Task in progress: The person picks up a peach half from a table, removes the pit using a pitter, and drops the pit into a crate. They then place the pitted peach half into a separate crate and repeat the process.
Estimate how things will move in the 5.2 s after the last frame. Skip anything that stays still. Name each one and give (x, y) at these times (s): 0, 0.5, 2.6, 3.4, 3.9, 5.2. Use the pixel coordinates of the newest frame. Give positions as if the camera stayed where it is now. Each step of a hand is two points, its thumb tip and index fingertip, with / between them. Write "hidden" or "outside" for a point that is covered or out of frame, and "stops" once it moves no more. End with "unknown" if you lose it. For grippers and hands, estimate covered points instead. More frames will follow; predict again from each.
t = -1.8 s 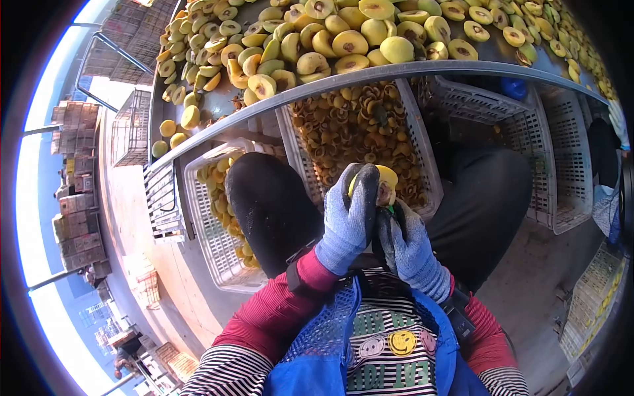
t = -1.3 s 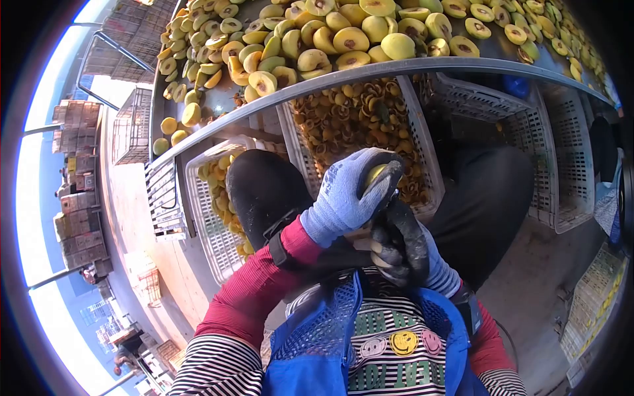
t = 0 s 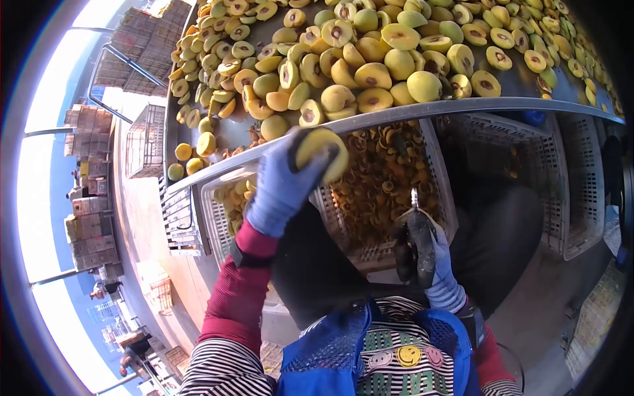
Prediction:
green-collared metal loop pitter: (415, 206) (395, 239) (386, 232) (396, 255) (402, 269) (406, 213)
yellow peach half: (322, 155) (388, 218) (373, 213) (400, 240) (402, 236) hidden
orange-yellow peach half: hidden hidden (283, 110) (283, 110) (283, 110) (305, 106)
left hand: (327, 146)/(320, 133) (373, 199)/(391, 194) (369, 210)/(357, 184) (392, 233)/(403, 210) (408, 231)/(410, 214) (314, 123)/(300, 95)
right hand: (411, 215)/(396, 233) (386, 251)/(393, 226) (377, 249)/(384, 234) (391, 274)/(395, 256) (413, 253)/(399, 286) (414, 216)/(398, 239)

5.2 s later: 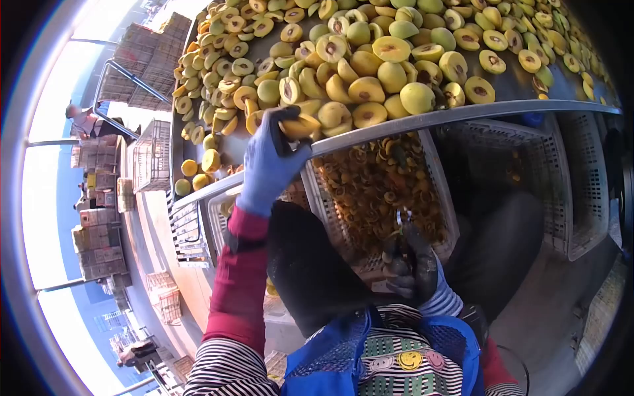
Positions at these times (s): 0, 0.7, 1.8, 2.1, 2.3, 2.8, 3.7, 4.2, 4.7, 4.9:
green-collared metal loop pitter: (401, 226) (393, 256) (398, 280) (388, 274) (389, 275) (395, 275) (403, 271) (408, 273) (399, 278) (396, 280)
orange-yellow peach half: (300, 126) (376, 240) (384, 252) (378, 261) (380, 264) (386, 264) (400, 265) (403, 262) (402, 264) (408, 264)
left hand: (310, 142)/(295, 116) (359, 229)/(364, 217) (373, 241)/(382, 233) (373, 248)/(382, 236) (371, 248)/(383, 238) (377, 252)/(384, 240) (386, 250)/(393, 239) (393, 244)/(401, 242) (395, 245)/(401, 241) (404, 249)/(409, 245)
right hand: (409, 227)/(393, 251) (390, 260)/(398, 250) (377, 290)/(389, 279) (382, 286)/(390, 271) (382, 287)/(390, 264) (388, 289)/(396, 261) (390, 293)/(403, 272) (402, 286)/(404, 260) (392, 292)/(399, 275) (402, 283)/(383, 292)

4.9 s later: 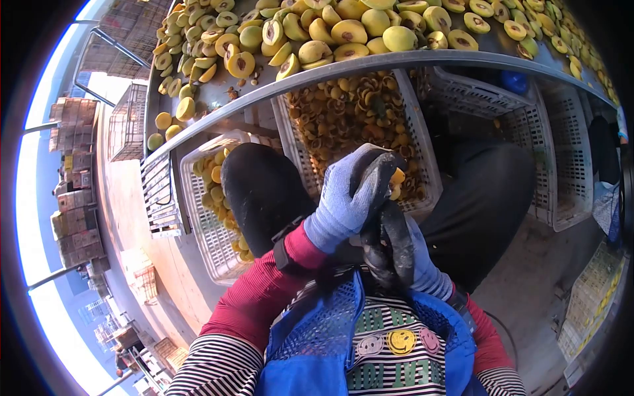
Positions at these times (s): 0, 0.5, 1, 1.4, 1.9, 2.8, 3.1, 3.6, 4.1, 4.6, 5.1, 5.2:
green-collared metal loop pitter: (381, 207) (371, 211) (366, 215) (369, 213) (358, 191) (381, 140) (374, 187) (384, 197) (378, 203) (377, 205) (378, 175) (384, 169)
orange-yellow peach half: (394, 182) (377, 187) (372, 187) hidden hidden hidden hidden hidden hidden hidden hidden hidden
yellow peach half: (242, 64) (242, 64) (242, 64) (242, 64) (242, 64) (350, 150) (362, 166) (371, 178) (372, 179) (232, 181) hidden hidden
left hand: (389, 165)/(394, 166) (367, 164)/(380, 172) (361, 162)/(376, 176) (357, 173)/(375, 175) (225, 128)/(209, 120) (334, 138)/(345, 129) (353, 160)/(353, 150) (359, 165)/(366, 160) (372, 167)/(375, 156) (214, 177)/(232, 164) (294, 67)/(279, 63) (291, 74)/(279, 68)
right hand: (388, 210)/(365, 225) (385, 202)/(379, 235) (380, 203)/(379, 238) (383, 208)/(375, 248) (366, 192)/(341, 209) (367, 159)/(378, 143) (367, 199)/(379, 185) (369, 223)/(383, 195) (383, 212)/(365, 224) (392, 198)/(383, 229) (390, 174)/(373, 196) (393, 164)/(377, 188)

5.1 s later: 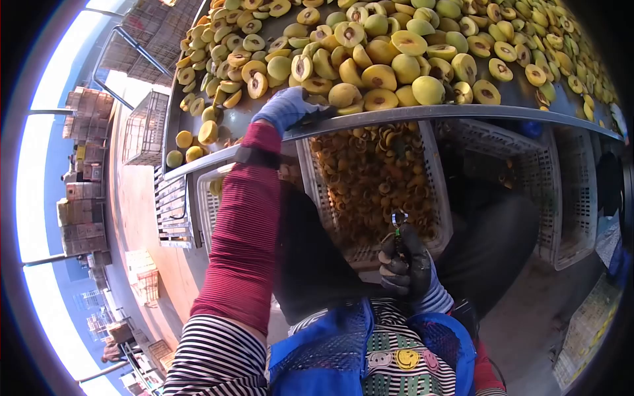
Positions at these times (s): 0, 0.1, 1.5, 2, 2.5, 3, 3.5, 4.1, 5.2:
green-collared metal loop pitter: (397, 230) (403, 224) (407, 255) (403, 271) (409, 249) (407, 226) (393, 215) (407, 218) (394, 252)
yellow-green peach half: (315, 103) (313, 105) (407, 243) (417, 245) hidden hidden hidden hidden hidden
yellow peach half: (345, 96) (345, 96) (345, 96) (345, 96) (345, 96) (354, 92) (379, 200) (377, 233) (385, 237)
peach pit with yellow flesh: hidden hidden hidden hidden (410, 233) (405, 214) hidden hidden hidden
peach pit with yellow flesh: hidden hidden hidden hidden hidden hidden (380, 200) (381, 233) (385, 242)
left hand: (322, 107)/(306, 99) (319, 114)/(306, 104) (395, 229)/(403, 215) (414, 234)/(420, 224) (230, 200)/(229, 188) (366, 101)/(342, 86) (360, 188)/(369, 178) (352, 221)/(376, 208) (374, 227)/(386, 212)
right hand: (408, 228)/(391, 249) (412, 219)/(395, 242) (391, 276)/(402, 255) (409, 275)/(395, 291) (420, 242)/(411, 271) (400, 235)/(388, 240) (402, 227)/(388, 229) (390, 234)/(392, 213) (387, 262)/(398, 248)

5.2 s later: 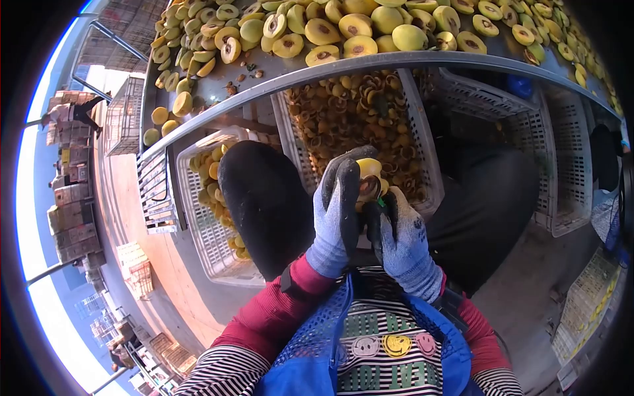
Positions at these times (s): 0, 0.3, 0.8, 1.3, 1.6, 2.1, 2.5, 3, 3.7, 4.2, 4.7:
green-collared metal loop pitter: (380, 201) (382, 200) (385, 217) (388, 182) (195, 122) (351, 93) (414, 94) (428, 97) (367, 167) (356, 185) (367, 183)
yellow peach half: (368, 182) (368, 180) (385, 183) hidden hidden hidden hidden hidden hidden hidden hidden
yellow peach half: hidden hidden hidden hidden hidden hidden hidden hidden (352, 152) (362, 170) (198, 166)
peach pit with yellow flesh: (368, 187) (372, 186) (380, 173) (387, 159) (394, 136) (404, 104) (410, 81) (423, 83) hidden hidden hidden
left hand: (352, 168)/(367, 156) (362, 164)/(368, 154) (388, 173)/(397, 169) (194, 190)/(187, 179) (183, 176)/(185, 166) (298, 101)/(300, 92) outside (347, 21)/outside (327, 127)/(350, 128) (349, 150)/(363, 146) (196, 162)/(195, 156)
right hand: (372, 213)/(384, 197) (378, 215)/(389, 186) (392, 209)/(376, 237) (399, 173)/(379, 203) (198, 189)/(189, 163) (97, 165)/(106, 149) (409, 99)/(399, 105) (426, 100)/(416, 112) (362, 186)/(365, 173) (364, 194)/(347, 220) (382, 182)/(357, 200)

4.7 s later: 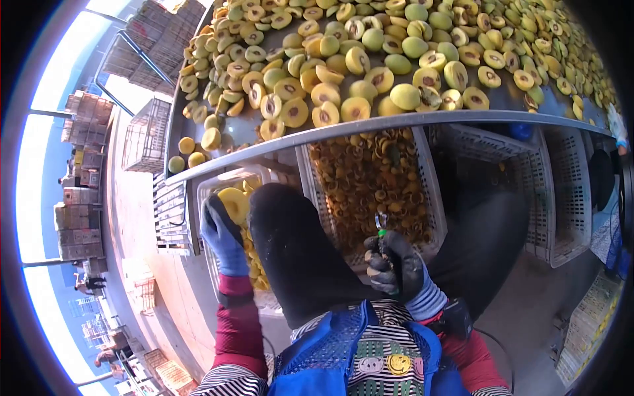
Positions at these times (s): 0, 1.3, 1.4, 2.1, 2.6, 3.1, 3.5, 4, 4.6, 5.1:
green-collared metal loop pitter: (381, 232) (392, 224) (392, 228) (395, 247) (391, 230) (407, 196) (390, 214) (397, 234) (425, 214) (406, 234)
yellow peach half: (326, 115) (387, 204) (389, 208) (400, 224) hidden hidden hidden hidden hidden hidden
yellow peach half: (325, 95) (325, 95) (325, 95) (325, 95) (325, 95) (342, 123) (388, 193) (394, 215) (394, 236) (397, 215)
left hand: (230, 201)/(228, 195) (370, 185)/(381, 175) (372, 188)/(383, 178) (387, 210)/(401, 206) (240, 194)/(221, 185) (348, 130)/(339, 111) (369, 180)/(379, 174) (377, 206)/(381, 198) (386, 218)/(391, 219) (385, 213)/(387, 204)
right hand: (394, 231)/(373, 246) (381, 245)/(393, 222) (381, 250)/(393, 226) (411, 239)/(405, 271) (401, 226)/(390, 248) (407, 206)/(389, 214) (381, 231)/(392, 212) (388, 250)/(398, 228) (408, 231)/(416, 215) (397, 252)/(407, 231)

